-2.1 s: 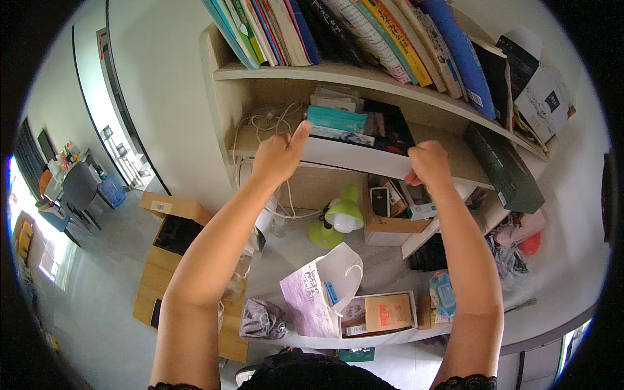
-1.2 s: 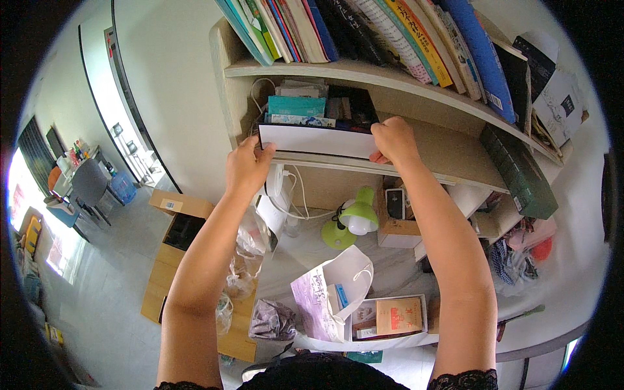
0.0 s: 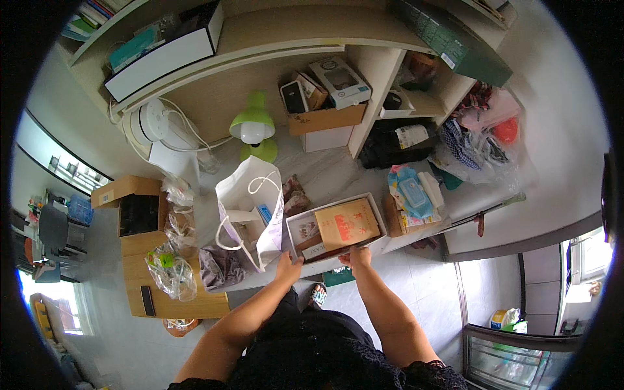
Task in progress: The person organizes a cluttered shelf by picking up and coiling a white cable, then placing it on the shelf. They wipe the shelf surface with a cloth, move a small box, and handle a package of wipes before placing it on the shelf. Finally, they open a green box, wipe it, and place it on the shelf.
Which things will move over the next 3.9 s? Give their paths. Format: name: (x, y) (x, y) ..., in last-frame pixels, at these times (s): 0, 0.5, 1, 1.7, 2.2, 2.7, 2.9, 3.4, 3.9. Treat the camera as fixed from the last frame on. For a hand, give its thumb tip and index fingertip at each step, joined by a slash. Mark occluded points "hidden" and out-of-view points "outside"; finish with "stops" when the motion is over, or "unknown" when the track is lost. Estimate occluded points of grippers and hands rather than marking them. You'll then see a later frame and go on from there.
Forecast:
white open box with brown envelope: (336, 229) (365, 232) (370, 130) (286, 29) (271, 28) (266, 32) stops
left hand: (302, 259)/(292, 254) (328, 278)/(323, 264) (310, 208)/(312, 187) (309, 38)/(307, 61) (280, 49)/(297, 70) (258, 113)/(252, 105) (237, 204)/(210, 183) (237, 256)/(207, 235) (344, 276)/(343, 264)
right hand: (351, 242)/(349, 247) (398, 251)/(393, 254) (465, 166)/(457, 149) (337, 26)/(337, 20) (314, 19)/(312, 14) (345, 62)/(354, 46) (311, 213)/(317, 197) (390, 208)/(412, 193) (400, 200)/(420, 187)

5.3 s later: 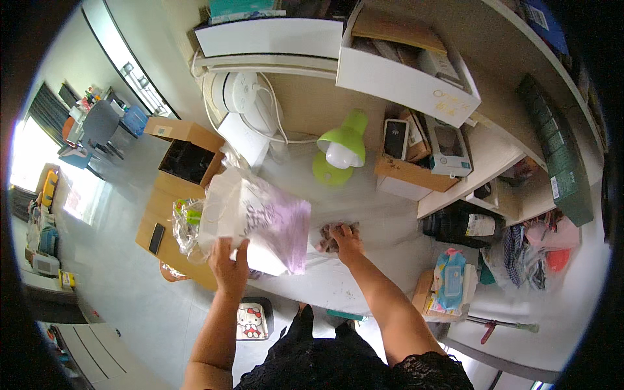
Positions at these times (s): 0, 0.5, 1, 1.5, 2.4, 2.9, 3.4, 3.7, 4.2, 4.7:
white and purple paper bag: (255, 220) (260, 198) (274, 200) (283, 211) stops
brownish pink cloth: (334, 237) (324, 196) (380, 258) (372, 270) (352, 300) (363, 308) (445, 316) (438, 326) (399, 314) (399, 314)
blue pack of wet wipes: (449, 280) (449, 280) (449, 280) (449, 280) (449, 280) (449, 280) (449, 280) (448, 278) (429, 276) (429, 299)
left hand: (245, 242)/(235, 243) (241, 225)/(234, 219) (263, 231)/(255, 213) (316, 273)/(315, 266) (327, 302)/(340, 304) (326, 307)/(334, 309) (415, 281)/(408, 278) (434, 252)/(425, 246) (384, 252)/(383, 250) (382, 271)/(375, 280)
right hand: (341, 251)/(331, 231) (331, 209)/(322, 197) (387, 265)/(385, 253) (377, 278)/(375, 264) (358, 309)/(351, 300) (375, 313)/(369, 303) (443, 328)/(443, 317) (430, 337)/(433, 325) (427, 299)/(424, 285) (448, 289)/(439, 285)

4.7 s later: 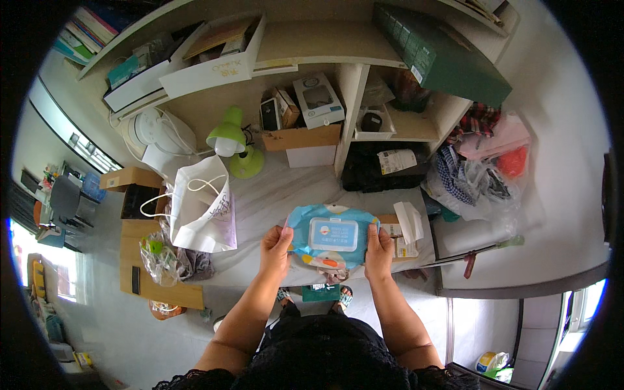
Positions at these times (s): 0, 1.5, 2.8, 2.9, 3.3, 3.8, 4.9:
blue pack of wet wipes: (331, 236) (322, 232) (309, 214) (303, 213) (304, 213) (293, 222) (302, 224)
left hand: (288, 227)/(288, 238) (253, 200)/(252, 202) (242, 208)/(258, 201) (243, 208)/(260, 200) (246, 206)/(267, 197) (232, 210)/(257, 197) (240, 220)/(263, 203)
right hand: (371, 227)/(363, 228) (394, 212)/(391, 214) (375, 219)/(373, 219) (351, 228)/(369, 212) (348, 231)/(351, 224) (324, 242)/(330, 209) (329, 233)/(341, 222)

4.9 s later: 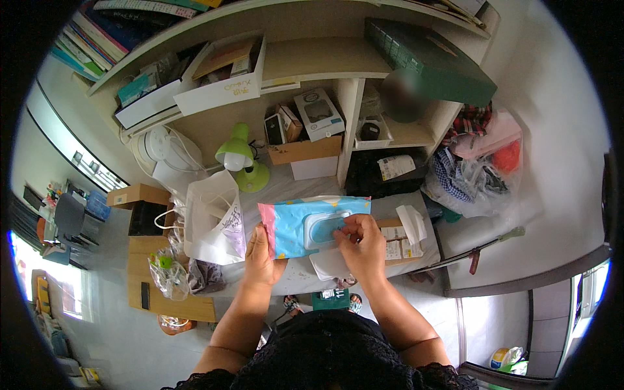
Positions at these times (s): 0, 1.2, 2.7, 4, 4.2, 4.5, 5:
blue pack of wet wipes: (314, 225) (314, 233) (327, 240) (357, 239) (373, 236) (358, 219) (361, 221)
white roll of plastic bags: (411, 224) (411, 224) (411, 224) (427, 238) (456, 244) hidden hidden
small brown cardboard shipping box: (398, 243) (398, 243) (398, 243) (398, 243) (398, 243) (399, 237) (407, 233)
left hand: (254, 226)/(275, 210) (248, 220)/(285, 206) (322, 255)/(321, 236) (347, 253)/(344, 245) (359, 245)/(356, 239) (345, 227)/(351, 226) (349, 230)/(365, 232)
right hand: (338, 235)/(349, 224) (336, 249)/(350, 233) (340, 250)/(340, 242) (442, 243)/(438, 238) (457, 248)/(455, 239) (405, 260)/(404, 246) (400, 272)/(399, 266)

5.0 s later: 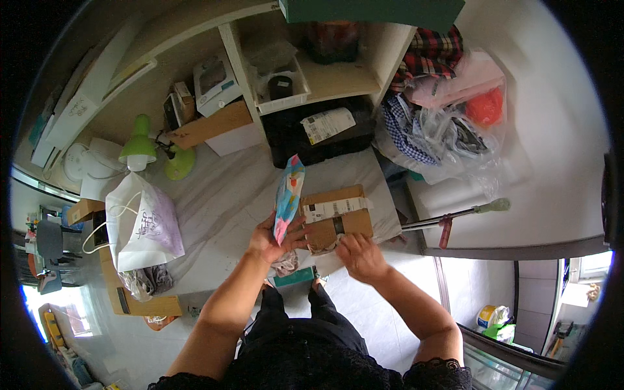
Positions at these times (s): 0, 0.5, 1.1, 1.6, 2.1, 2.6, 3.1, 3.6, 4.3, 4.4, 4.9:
blue pack of wet wipes: (289, 198) (324, 181) (321, 181) (319, 202) (331, 218) (327, 218) (332, 217) (310, 228) hidden hidden outside
white roll of plastic bags: hidden hidden hidden (378, 196) (363, 200) (353, 202) (357, 209) (347, 214) hidden hidden hidden
small brown cardboard shipping box: (336, 218) (341, 232) (336, 224) (339, 228) (339, 228) (325, 229) (329, 230) (285, 231) outside outside outside
left hand: (275, 212)/(296, 210) (302, 191)/(319, 189) (294, 184)/(310, 182) (300, 213)/(307, 201) (318, 212)/(299, 192) (314, 214)/(302, 214) (319, 215)/(319, 220) (292, 232)/(292, 218) unknown
right hand: (344, 258)/(342, 250) (350, 281)/(348, 269) (350, 260)/(349, 252) (373, 209)/(381, 204) (360, 212)/(371, 199) (354, 214)/(362, 208) (358, 213)/(367, 216) (349, 225)/(353, 217) unknown

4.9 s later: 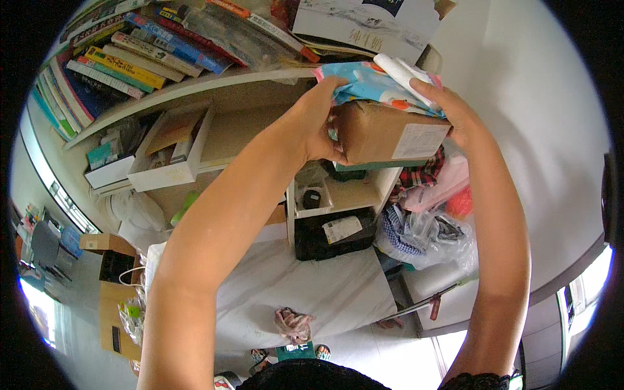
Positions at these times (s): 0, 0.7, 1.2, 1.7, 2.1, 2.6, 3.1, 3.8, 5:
blue pack of wet wipes: (375, 87) (239, 131) (256, 100) (248, 100) (250, 93) (249, 89) (249, 89) (249, 89) hidden
white roll of plastic bags: (407, 80) (279, 110) (285, 93) (279, 93) (269, 91) (256, 89) (242, 86) hidden hidden
small brown cardboard shipping box: (390, 135) (251, 188) (263, 138) (259, 131) (257, 115) stops
dark green flat box: (363, 167) (363, 167) (363, 167) (363, 167) (363, 167) (363, 167) (363, 167) (368, 164) (241, 339)
left hand: (349, 80)/(349, 105) (194, 139)/(217, 146) (213, 106)/(227, 109) (243, 143)/(224, 107) (238, 125)/(226, 95) (246, 130)/(231, 100) (317, 178)/(317, 184) (327, 183)/(324, 188) (209, 379)/(217, 367)
right hand: (417, 82)/(420, 92) (281, 126)/(299, 118) (280, 96)/(301, 95) (271, 132)/(294, 95) (265, 112)/(286, 76) (269, 172)/(277, 140) (309, 282)/(313, 269) (460, 178)/(425, 179) (302, 321)/(299, 309)

